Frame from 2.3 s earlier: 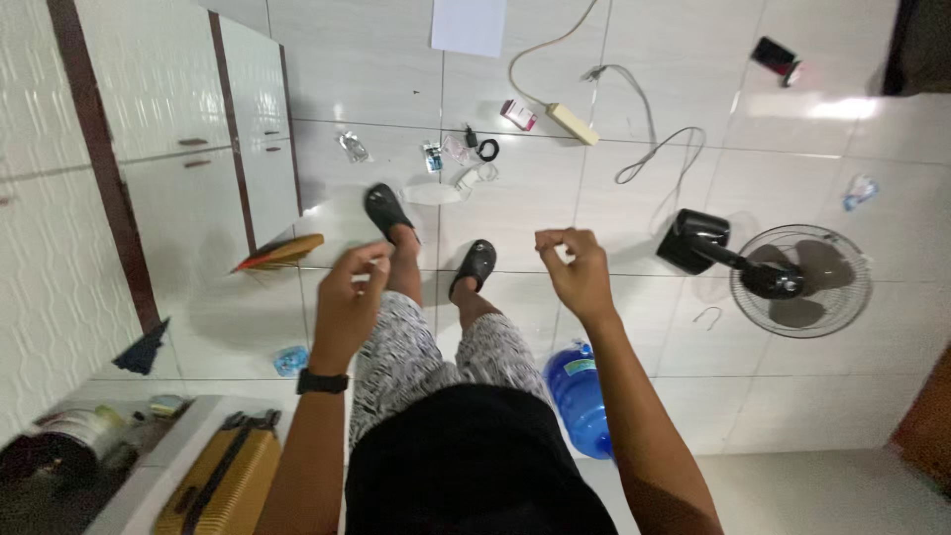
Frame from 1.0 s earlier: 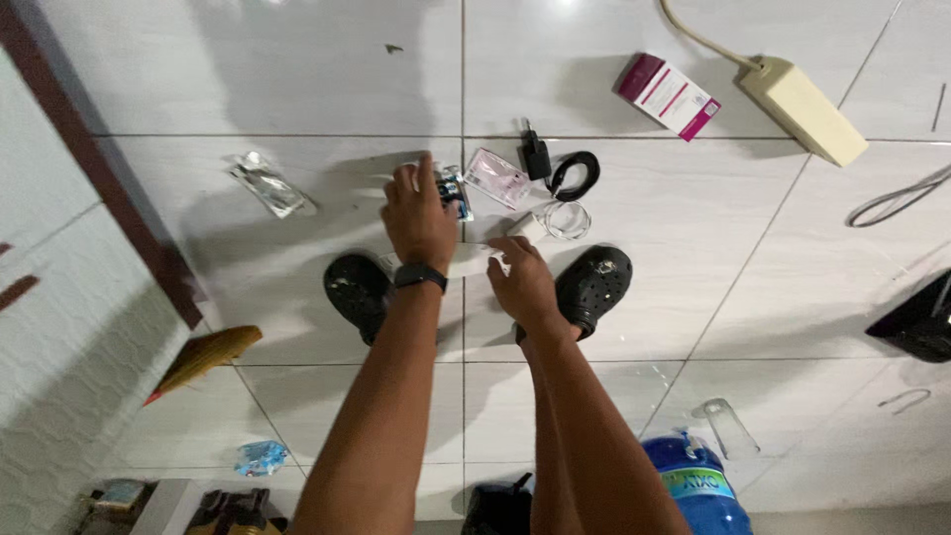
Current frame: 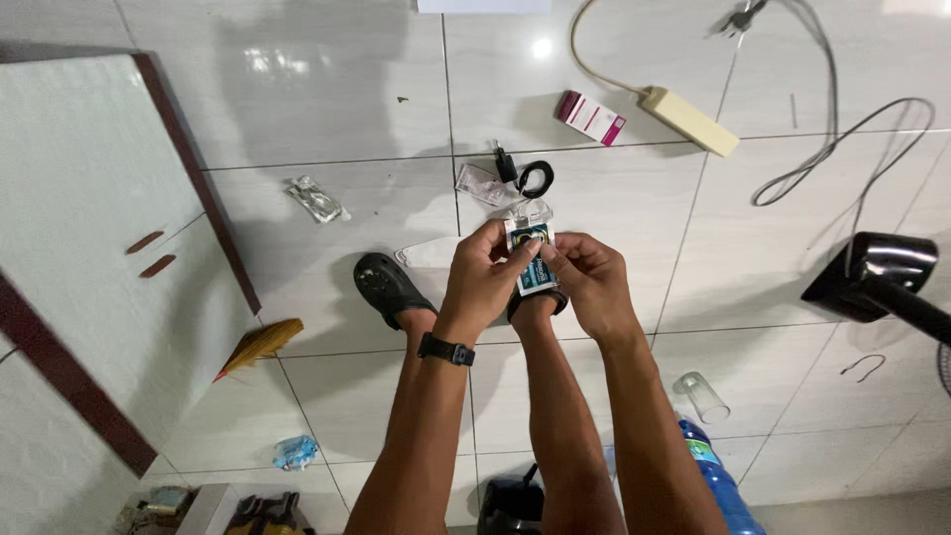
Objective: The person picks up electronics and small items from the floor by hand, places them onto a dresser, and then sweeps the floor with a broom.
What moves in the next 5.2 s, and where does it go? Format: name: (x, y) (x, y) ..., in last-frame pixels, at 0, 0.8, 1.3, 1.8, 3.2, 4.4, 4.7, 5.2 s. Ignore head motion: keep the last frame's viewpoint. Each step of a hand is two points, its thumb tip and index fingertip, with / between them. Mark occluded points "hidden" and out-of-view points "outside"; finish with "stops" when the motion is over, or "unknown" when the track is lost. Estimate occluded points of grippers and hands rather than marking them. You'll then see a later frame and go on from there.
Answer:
blue and white spouted sachet: (530, 256) outside (370, 425) (438, 226) hidden hidden hidden hidden
left hand: (533, 243)/(529, 242) outside (352, 390)/(359, 420) (341, 205)/(316, 203) unknown
right hand: (550, 250)/(543, 250) outside (355, 423)/(355, 418) (441, 226)/(443, 219) unknown

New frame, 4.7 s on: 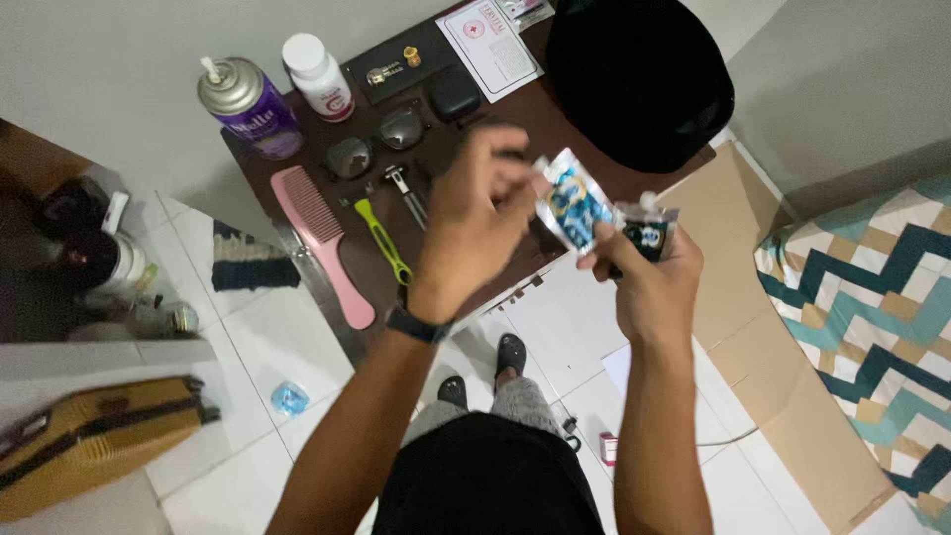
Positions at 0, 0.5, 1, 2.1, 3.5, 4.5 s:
blue and white spouted sachet: (574, 204) (587, 161) (566, 137) (554, 126) (559, 117) hidden
crumpled blue and silver sachet: (645, 235) (648, 199) (605, 219) (583, 205) (614, 189) (113, 534)
left hand: (551, 189)/(525, 144) (593, 199)/(594, 171) (549, 169)/(554, 142) (509, 129)/(531, 113) (505, 117)/(521, 95) outside
right hand: (605, 229)/(614, 218) (620, 191)/(620, 194) (594, 217)/(587, 192) (590, 208)/(569, 180) (595, 190)/(589, 182) (107, 527)/(115, 513)

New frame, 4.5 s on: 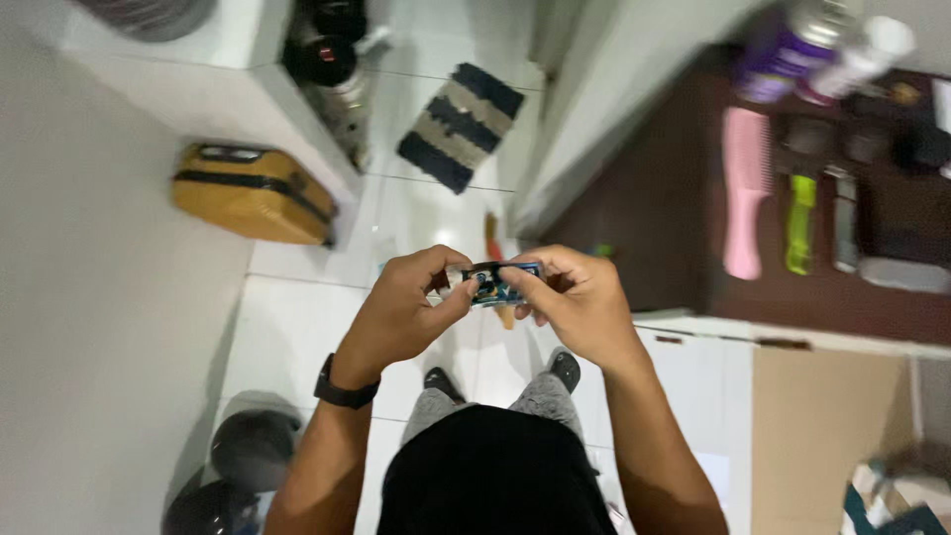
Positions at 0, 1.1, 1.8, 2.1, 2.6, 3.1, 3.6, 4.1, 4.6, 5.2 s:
crumpled blue and silver sachet: (501, 282) (372, 1) outside outside hidden hidden hidden hidden hidden hidden
left hand: (478, 290)/(473, 279) outside outside outside outside outside (459, 42)/(460, 52) (517, 220)/(516, 225) (554, 360)/(547, 358) outside
right hand: (511, 275)/(508, 269) outside outside outside outside outside (482, 161)/(491, 168) (426, 392)/(433, 396) (500, 525)/(505, 525) outside

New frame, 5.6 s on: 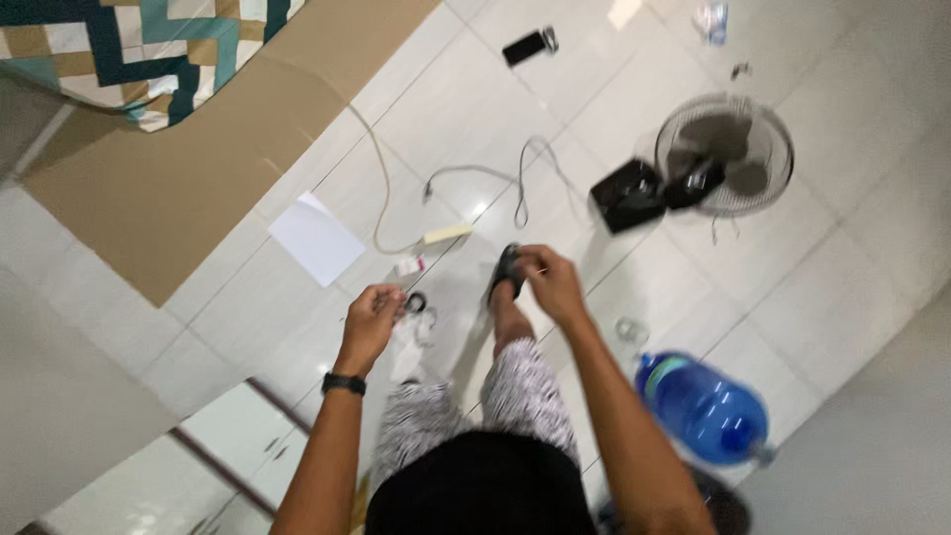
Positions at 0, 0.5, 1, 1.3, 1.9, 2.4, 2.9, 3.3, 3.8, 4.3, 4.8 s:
thin metal pin: hidden hidden (486, 183) (481, 187) (449, 180) (371, 165) outside outside hidden hidden hidden
left hand: (397, 292)/(400, 289) (473, 206)/(474, 210) (470, 208)/(470, 211) (460, 206)/(460, 209) (460, 188)/(454, 184) (386, 182)/(384, 185) outside outside outside outside outside
right hand: (525, 263)/(519, 250) (517, 184)/(515, 177) (490, 193)/(493, 192) (485, 192)/(485, 189) (479, 192)/(480, 193) (385, 157)/(378, 136) outside outside outside outside outside

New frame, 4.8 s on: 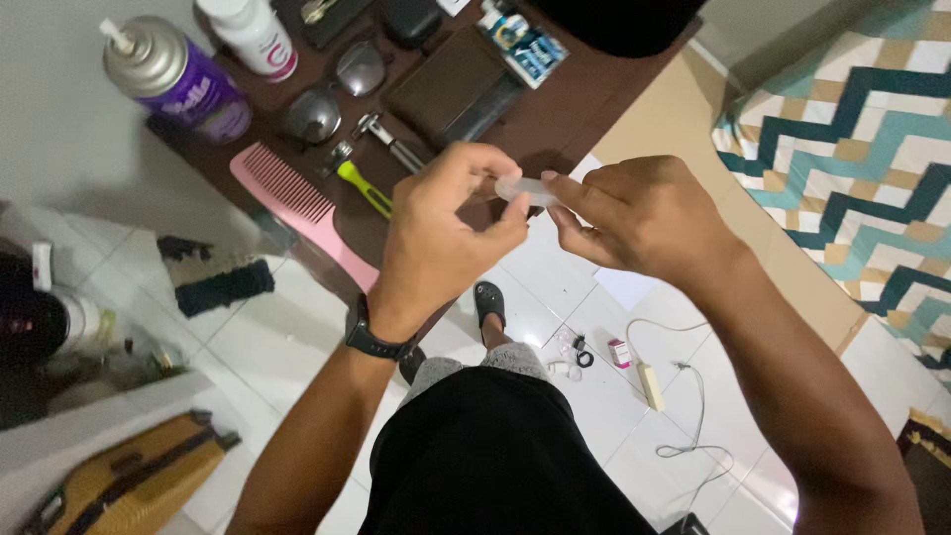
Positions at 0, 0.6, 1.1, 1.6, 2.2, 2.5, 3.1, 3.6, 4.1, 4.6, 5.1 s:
clear oblong plastic case: (530, 190) (514, 159) (521, 173) (493, 163) (508, 166) (496, 173) (525, 171) (510, 156) (506, 152) stops
left hand: (533, 211)/(515, 173) (518, 179)/(497, 123) (490, 199)/(469, 138) (474, 205)/(457, 151) (474, 201)/(450, 153) (483, 197)/(459, 145) (525, 207)/(509, 198) (500, 200)/(473, 188) (498, 196)/(472, 187) (496, 198)/(471, 191) (526, 257)/(505, 245)
right hand: (558, 213)/(552, 179) (557, 218)/(571, 174) (550, 158)/(541, 109) (523, 197)/(482, 131) (515, 231)/(504, 114) (532, 205)/(528, 173) (547, 181)/(538, 166) (541, 164)/(527, 148) (537, 157)/(528, 125) (539, 153)/(539, 112) (597, 198)/(609, 178)

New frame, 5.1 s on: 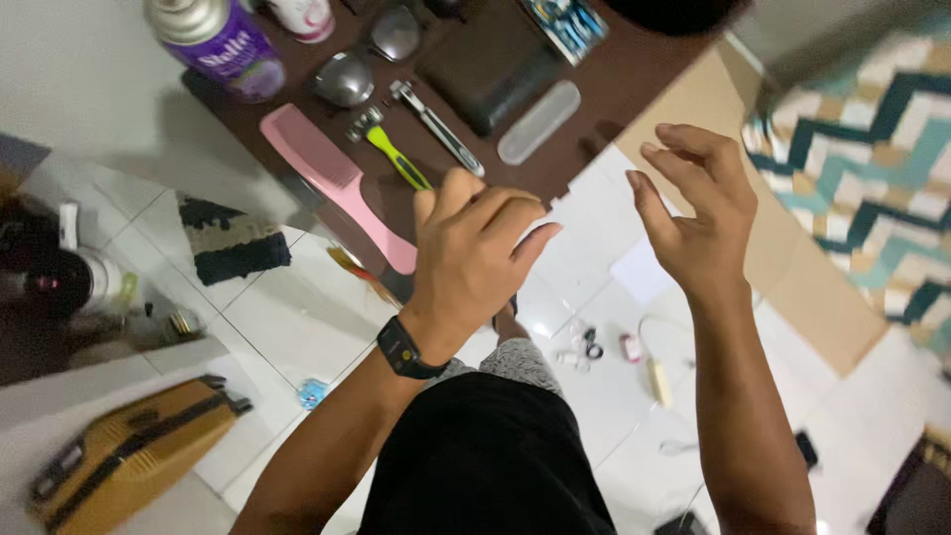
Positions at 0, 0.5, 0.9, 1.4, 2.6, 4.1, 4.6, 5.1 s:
black charger with coiled cable: (591, 345) (591, 345) (591, 345) (591, 345) (613, 365) (731, 286) (665, 109) outside
left hand: (559, 230)/(539, 216) (670, 361)/(672, 352) (696, 368)/(694, 357) (613, 358)/(608, 354) (610, 371)/(623, 346) (806, 296)/(821, 241) (702, 63)/(690, 54) outside
right hand: (633, 176)/(649, 154) (790, 419)/(812, 408) (771, 441)/(781, 427) (645, 389)/(647, 380) (624, 368)/(624, 369) (834, 224)/(781, 210) (775, 113)/(772, 38) outside

